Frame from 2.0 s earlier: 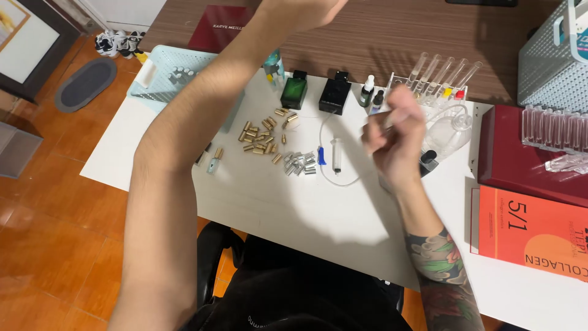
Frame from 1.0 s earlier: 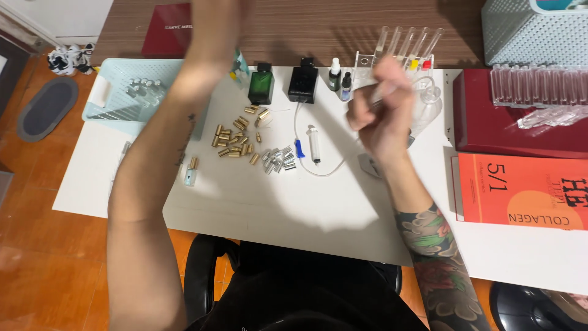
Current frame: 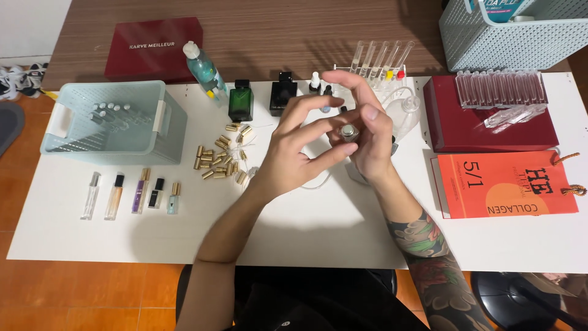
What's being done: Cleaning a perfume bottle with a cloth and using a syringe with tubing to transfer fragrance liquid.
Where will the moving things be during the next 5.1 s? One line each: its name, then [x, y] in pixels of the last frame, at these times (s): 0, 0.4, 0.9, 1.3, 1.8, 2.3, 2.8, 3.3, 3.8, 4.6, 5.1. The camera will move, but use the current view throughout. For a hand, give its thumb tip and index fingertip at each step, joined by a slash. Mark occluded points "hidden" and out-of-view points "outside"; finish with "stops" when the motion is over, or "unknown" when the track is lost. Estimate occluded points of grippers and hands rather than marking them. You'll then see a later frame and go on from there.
clear glass perfume spray bottle: [348, 133] [296, 117] [253, 110] [252, 106] [242, 106] [241, 105] [238, 98] [242, 97] [251, 87] [258, 79] [278, 91]
left hand: [351, 153]/[346, 121] [308, 133]/[294, 110] [267, 122]/[246, 110] [267, 117]/[246, 104] [258, 115]/[233, 104] [256, 118]/[231, 105] [253, 110]/[228, 102] [255, 107]/[234, 100] [258, 98]/[245, 94] [269, 94]/[249, 86] [287, 105]/[273, 94]
right hand: [367, 107]/[332, 79] [372, 98]/[336, 79] [410, 92]/[372, 89] [422, 84]/[390, 85] [401, 92]/[384, 95] [404, 110]/[392, 109] [414, 109]/[402, 112] [408, 100]/[401, 104] [369, 118]/[369, 120] [267, 172]/[268, 160] [301, 122]/[299, 114]

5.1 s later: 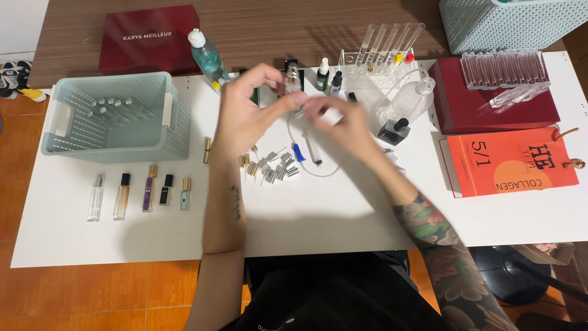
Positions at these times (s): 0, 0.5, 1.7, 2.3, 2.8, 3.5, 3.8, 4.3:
clear glass perfume spray bottle: [293, 85] [347, 113] [350, 118] [352, 115] [336, 104] [342, 113] [344, 113] hidden
silver metal bottle cap: hidden [365, 92] [352, 96] [355, 90] [336, 79] [344, 90] [344, 91] hidden
white cleaning cloth: [393, 160] [393, 160] [393, 160] [393, 160] [376, 153] [366, 91] [366, 79] [348, 88]
left hand: [303, 99]/[287, 88] [354, 130]/[339, 114] [355, 127]/[344, 118] [353, 124]/[348, 110] [340, 111]/[332, 99] [345, 124]/[340, 107] [346, 122]/[340, 106] [335, 115]/[334, 100]
right hand: [311, 117]/[309, 108] [380, 92]/[382, 74] [350, 140]/[357, 79] [351, 153]/[370, 71] [383, 165]/[384, 149] [368, 92]/[363, 77] [377, 83]/[369, 85] [355, 102]/[358, 86]

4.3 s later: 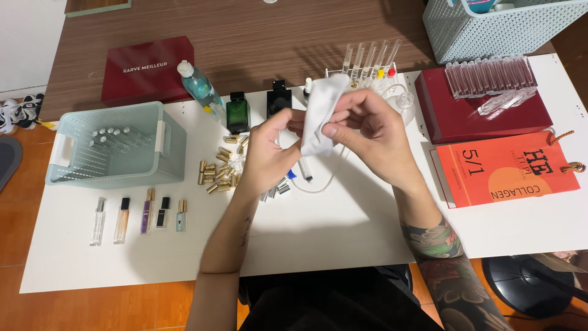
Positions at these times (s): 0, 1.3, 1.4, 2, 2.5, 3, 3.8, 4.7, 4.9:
clear glass perfume spray bottle: hidden [307, 123] [308, 124] [313, 131] [319, 152] [319, 151] [317, 152] [320, 149] [324, 157]
silver metal bottle cap: hidden [301, 101] [302, 101] [308, 105] hidden hidden [312, 129] [315, 124] [314, 122]
white cleaning cloth: [321, 114] [321, 122] [319, 124] [319, 128] [318, 140] [319, 139] [319, 145] [318, 144] [320, 137]
left hand: [316, 138]/[314, 124] [313, 129]/[301, 119] [313, 130]/[301, 119] [318, 150]/[301, 86] [323, 170]/[318, 111] [322, 171]/[316, 112] [320, 171]/[316, 114] [322, 168]/[312, 112] [326, 170]/[314, 117]
right hand: [331, 126]/[333, 109] [335, 113]/[327, 118] [329, 121]/[326, 119] [322, 131]/[333, 123] [322, 137]/[335, 130] [321, 144]/[334, 135] [321, 151]/[333, 142] [323, 147]/[337, 138] [323, 138]/[338, 132]

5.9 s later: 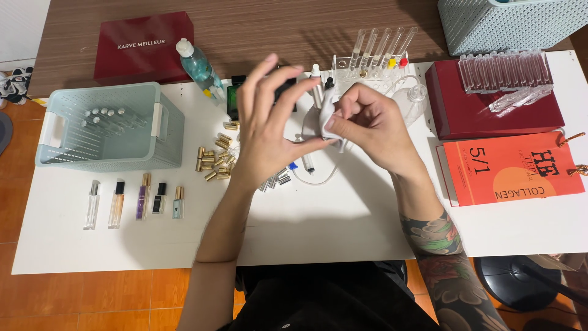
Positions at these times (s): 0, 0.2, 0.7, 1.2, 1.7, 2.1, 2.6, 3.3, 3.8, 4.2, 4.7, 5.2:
clear glass perfume spray bottle: [324, 124] [321, 123] [328, 141] [333, 156] [328, 135] [331, 135] [330, 140] [328, 129] [323, 124] [330, 137] [317, 124] [323, 138]
silver metal bottle cap: [318, 95] [317, 95] [326, 109] [329, 131] [324, 114] [324, 107] [325, 115] [325, 107] [319, 100] [324, 108] [313, 94] [320, 113]
white cleaning cloth: [326, 120] [324, 119] [332, 134] [334, 144] [330, 136] [332, 119] [331, 131] [331, 128] [330, 126] [330, 118] [323, 126] [325, 127]
left hand: [332, 143]/[317, 88] [328, 141]/[313, 86] [339, 161]/[327, 96] [332, 168]/[329, 116] [329, 155]/[324, 101] [334, 149]/[324, 93] [330, 156]/[327, 100] [332, 151]/[326, 95] [331, 145]/[320, 89] [332, 149]/[325, 95] [328, 148]/[310, 79] [322, 153]/[317, 99]
right hand: [331, 121]/[347, 119] [328, 127]/[344, 123] [339, 133]/[356, 125] [341, 150]/[357, 140] [336, 143]/[352, 134] [333, 126]/[351, 123] [336, 139]/[352, 131] [338, 135]/[356, 129] [334, 133]/[351, 129] [334, 127]/[353, 122] [331, 133]/[351, 127] [330, 132]/[350, 127]

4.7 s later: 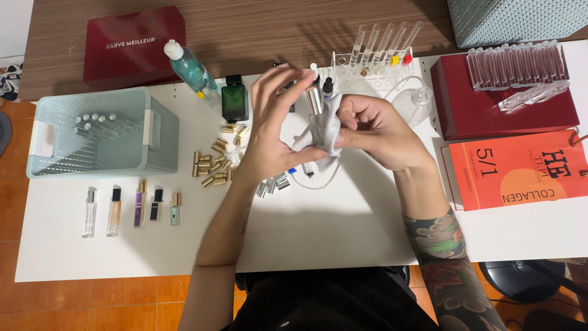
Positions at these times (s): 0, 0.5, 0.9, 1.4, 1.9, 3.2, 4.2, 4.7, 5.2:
clear glass perfume spray bottle: [319, 129] [326, 144] [324, 149] [328, 152] [328, 147] [323, 148] [317, 139] [320, 137] [321, 135]
silver metal bottle cap: [314, 98] [322, 117] [319, 121] [324, 126] [323, 121] [321, 122] [312, 113] [315, 111] [318, 107]
left hand: [331, 154]/[311, 82] [324, 159]/[319, 104] [324, 162]/[317, 109] [327, 167]/[321, 113] [327, 160]/[319, 107] [325, 166]/[318, 109] [323, 160]/[308, 100] [324, 158]/[311, 99] [326, 161]/[314, 92]
right hand: [334, 138]/[355, 131] [333, 136]/[355, 131] [332, 145]/[355, 138] [334, 140]/[362, 135] [334, 138]/[364, 134] [333, 148]/[364, 144] [330, 149]/[359, 144] [335, 143]/[363, 140] [333, 145]/[359, 138]

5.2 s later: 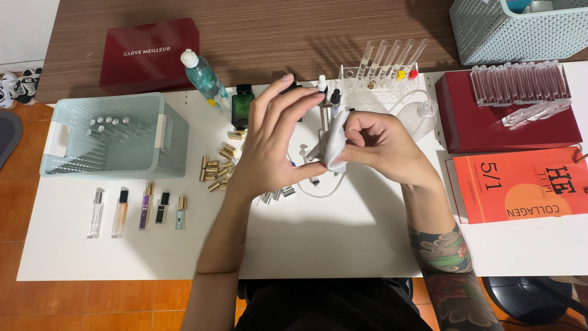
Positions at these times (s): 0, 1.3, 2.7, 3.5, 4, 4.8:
clear glass perfume spray bottle: [327, 143] [335, 153] [327, 141] [328, 144] [322, 141] [320, 132]
silver metal bottle cap: [325, 117] [333, 124] [323, 116] [324, 117] [316, 114] [313, 104]
white cleaning cloth: [334, 142] [351, 118] [335, 134] [334, 137] [344, 140] [337, 132]
left hand: [331, 169]/[322, 102] [337, 167]/[332, 115] [332, 154]/[320, 103] [334, 159]/[322, 105] [334, 156]/[314, 101] [333, 149]/[309, 90]
right hand: [338, 154]/[364, 147] [350, 130]/[373, 127] [331, 132]/[347, 125] [332, 134]/[353, 129] [346, 123]/[341, 120] [342, 128]/[337, 115]

